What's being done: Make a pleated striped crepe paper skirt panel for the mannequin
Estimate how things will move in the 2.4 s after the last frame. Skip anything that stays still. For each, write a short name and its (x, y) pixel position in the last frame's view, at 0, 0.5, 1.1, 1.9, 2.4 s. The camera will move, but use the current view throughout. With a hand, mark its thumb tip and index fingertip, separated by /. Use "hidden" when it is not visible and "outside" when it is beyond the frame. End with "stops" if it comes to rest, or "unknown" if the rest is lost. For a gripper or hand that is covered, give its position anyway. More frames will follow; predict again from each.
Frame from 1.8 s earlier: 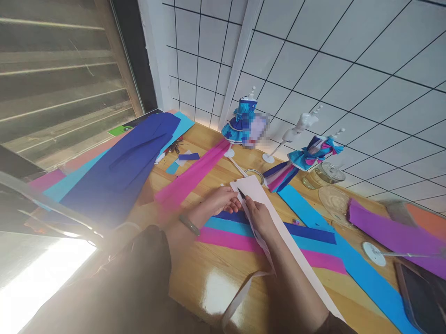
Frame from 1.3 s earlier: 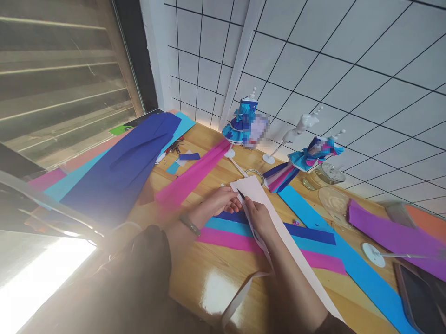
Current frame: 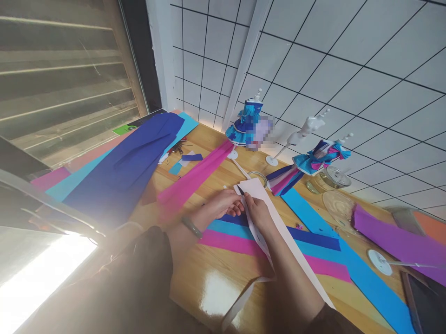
wide pale pink crepe paper sheet: (289, 243) (288, 242) (301, 284) (289, 267) (331, 216)
long narrow pale pink crepe strip: (266, 279) (266, 278) (273, 272) (273, 271) (282, 275)
yellow and black utility knife: (242, 193) (242, 192) (347, 268) outside outside
left hand: (243, 197)/(243, 201) (243, 199)/(243, 202) (243, 189)/(241, 191) (248, 190)/(246, 193) (243, 218)/(241, 223)
right hand: (246, 193)/(242, 209) (245, 191)/(242, 207) (336, 269)/(337, 280) (322, 291)/(312, 283) (414, 268)/(396, 245)

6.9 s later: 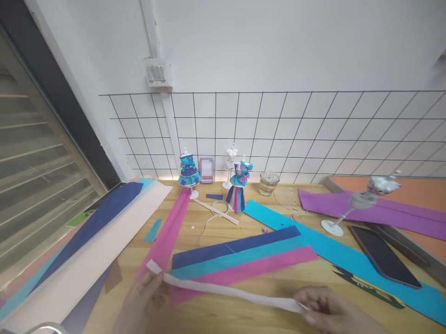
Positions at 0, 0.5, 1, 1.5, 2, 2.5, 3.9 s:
long narrow pale pink crepe strip: (233, 292) (265, 314) (283, 313) stops
left hand: (166, 272)/(167, 277) (193, 299)/(186, 317) unknown

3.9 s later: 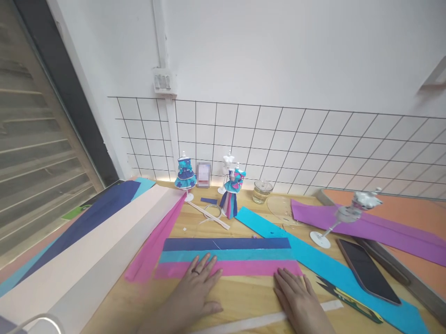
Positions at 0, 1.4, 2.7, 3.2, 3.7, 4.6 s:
thin roll of white double-sided tape: (212, 212) (212, 212) (212, 212) (211, 212) (215, 198) (217, 235)
short white paper strips: (209, 216) (209, 216) (209, 216) (209, 216) (212, 187) (206, 229)
right hand: (276, 291)/(273, 275) (266, 283)/(261, 271) (230, 241)/(223, 240) (211, 217)/(209, 220) (209, 196)/(209, 202) (214, 233)/(218, 244)

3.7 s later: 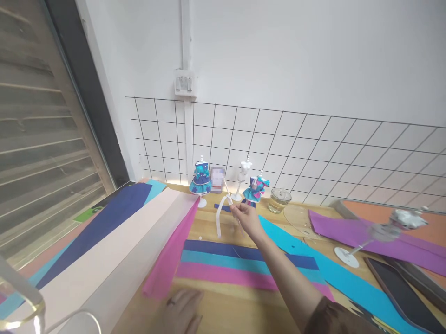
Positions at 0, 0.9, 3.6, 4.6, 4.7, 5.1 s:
navy, turquoise and pink striped crepe panel: (247, 265) (247, 265) (256, 270) (264, 274) stops
thin roll of white double-sided tape: (236, 206) (247, 252) (353, 324) outside outside outside
short white paper strips: (229, 193) (227, 241) (228, 242) (227, 235) (228, 234) (229, 238)
left hand: (195, 316)/(203, 297) (205, 268)/(211, 266) (197, 304)/(199, 284) (246, 263)/(253, 269) (246, 261)/(251, 267) (245, 255)/(246, 261)
right hand: (232, 205)/(230, 210) (248, 250)/(251, 263) (330, 282)/(346, 301) unknown

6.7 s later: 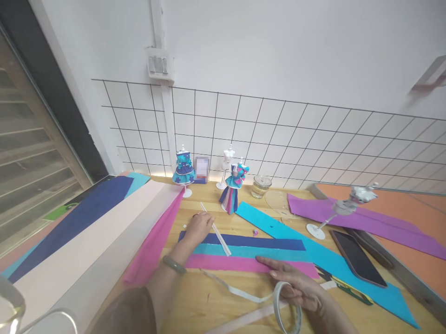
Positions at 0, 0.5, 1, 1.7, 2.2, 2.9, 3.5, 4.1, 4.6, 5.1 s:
thin roll of white double-sided tape: (287, 309) (288, 310) (284, 306) (268, 309) (265, 296) (249, 294) (250, 300) (252, 301) (254, 302) (252, 292)
short white paper strips: (216, 230) (207, 217) (197, 197) stops
left hand: (214, 220)/(217, 224) (205, 223)/(212, 222) (231, 279)/(231, 286) (223, 304)/(227, 275) (217, 283)/(215, 296) (201, 286)/(200, 293) (171, 273)/(167, 287) (176, 274)/(179, 283) (172, 267)/(171, 278) (164, 257)/(164, 265)
right hand: (274, 274)/(258, 260) (273, 275)/(258, 259) (271, 271)/(257, 260) (256, 271)/(255, 279) (250, 284)/(246, 277) (241, 291)/(240, 284) (240, 289)/(238, 287) unknown

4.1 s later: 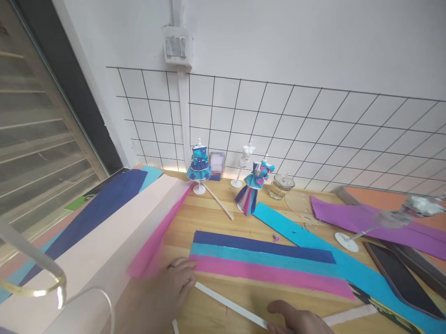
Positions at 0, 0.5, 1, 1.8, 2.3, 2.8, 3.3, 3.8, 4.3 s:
thin roll of white double-sided tape: (280, 321) (282, 322) (282, 312) (291, 304) (296, 313) (292, 305) stops
left hand: (193, 281)/(196, 289) (189, 273)/(188, 284) (180, 259)/(180, 268) (181, 263)/(181, 270) stops

